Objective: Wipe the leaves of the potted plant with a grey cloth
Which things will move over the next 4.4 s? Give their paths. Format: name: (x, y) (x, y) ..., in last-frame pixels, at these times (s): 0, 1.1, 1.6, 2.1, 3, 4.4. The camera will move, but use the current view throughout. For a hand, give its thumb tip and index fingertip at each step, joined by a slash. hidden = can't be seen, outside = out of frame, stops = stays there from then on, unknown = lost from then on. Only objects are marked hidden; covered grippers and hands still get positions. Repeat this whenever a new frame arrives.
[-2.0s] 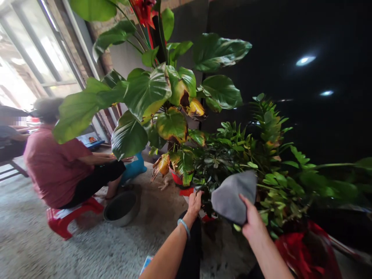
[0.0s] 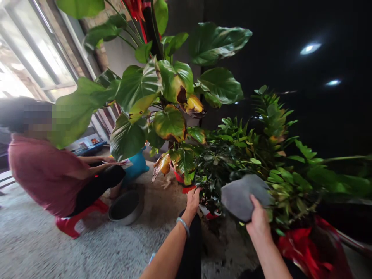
grey cloth: (244, 197) (209, 194) (211, 203) (216, 205) (227, 203) (210, 193)
right hand: (247, 194)/(245, 194) (211, 186)/(213, 190) (214, 195)/(215, 198) (219, 202)/(218, 203) (229, 196)/(230, 198) (214, 191)/(214, 190)

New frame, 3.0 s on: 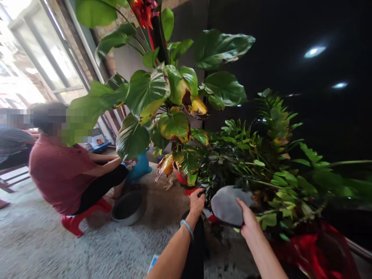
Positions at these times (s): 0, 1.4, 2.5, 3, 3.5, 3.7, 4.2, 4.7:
grey cloth: (230, 205) (213, 194) (222, 218) (221, 211) (216, 196) (213, 227) (218, 223) (213, 228)
left hand: (204, 194)/(205, 190) (203, 194)/(205, 195) (203, 196)/(207, 192) (204, 190)/(207, 196) (202, 186)/(201, 197) (201, 185)/(203, 194) (199, 185)/(199, 198) (194, 186)/(197, 194)
right hand: (232, 198)/(233, 200) (217, 192)/(217, 191) (227, 208)/(229, 208) (224, 201)/(226, 207) (219, 194)/(219, 196) (214, 209)/(214, 207) (221, 212)/(219, 210) (215, 210)/(213, 215)

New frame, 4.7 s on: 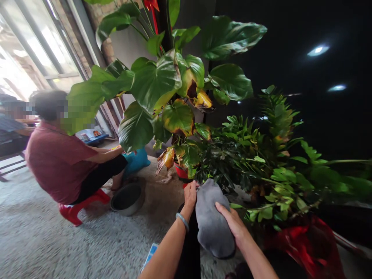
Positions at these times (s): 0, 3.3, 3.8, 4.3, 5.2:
grey cloth: (213, 219) (225, 200) (225, 211) (224, 217) (229, 212)
left hand: (195, 180)/(197, 188) (210, 171)/(210, 176) unknown
right hand: (216, 202)/(213, 207) (233, 189)/(231, 192) (233, 197)/(230, 201) (232, 202)/(229, 206) (236, 194)/(236, 194)

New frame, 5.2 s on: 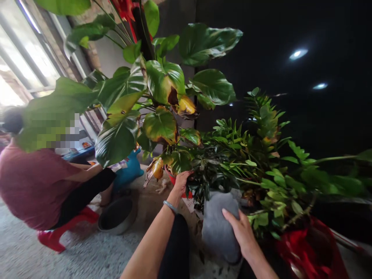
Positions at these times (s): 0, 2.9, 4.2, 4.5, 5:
grey cloth: (221, 226) (199, 203) (227, 209) (220, 195) (230, 184)
left hand: (192, 172)/(191, 172) (195, 192)/(194, 193) (202, 193)/(199, 195) stops
right hand: (227, 205)/(228, 204) (198, 190)/(201, 191) (234, 193)/(233, 189) (227, 188)/(227, 186) (236, 180)/(235, 180)

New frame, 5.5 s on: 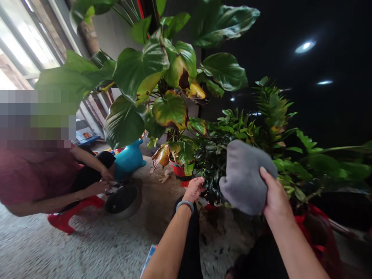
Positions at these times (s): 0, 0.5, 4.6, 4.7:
grey cloth: (246, 177) (223, 197) (215, 209) (215, 197)
left hand: (207, 178)/(202, 180) (208, 179)/(204, 178) (197, 177)/(195, 178) unknown
right hand: (257, 168)/(254, 167) (230, 190)/(230, 184) (209, 190)/(206, 190) (214, 182)/(211, 181)

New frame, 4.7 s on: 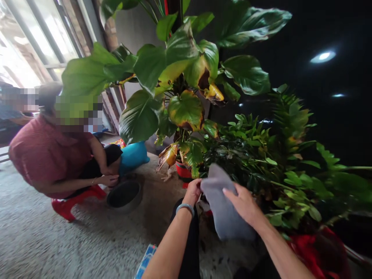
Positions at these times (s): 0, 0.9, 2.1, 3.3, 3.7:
grey cloth: (224, 204) (223, 210) (227, 237) (242, 213) (242, 217)
right hand: (224, 188)/(221, 187) (221, 195)/(219, 193) (226, 211)/(221, 208) (254, 199)/(248, 198) (257, 184)/(260, 179)

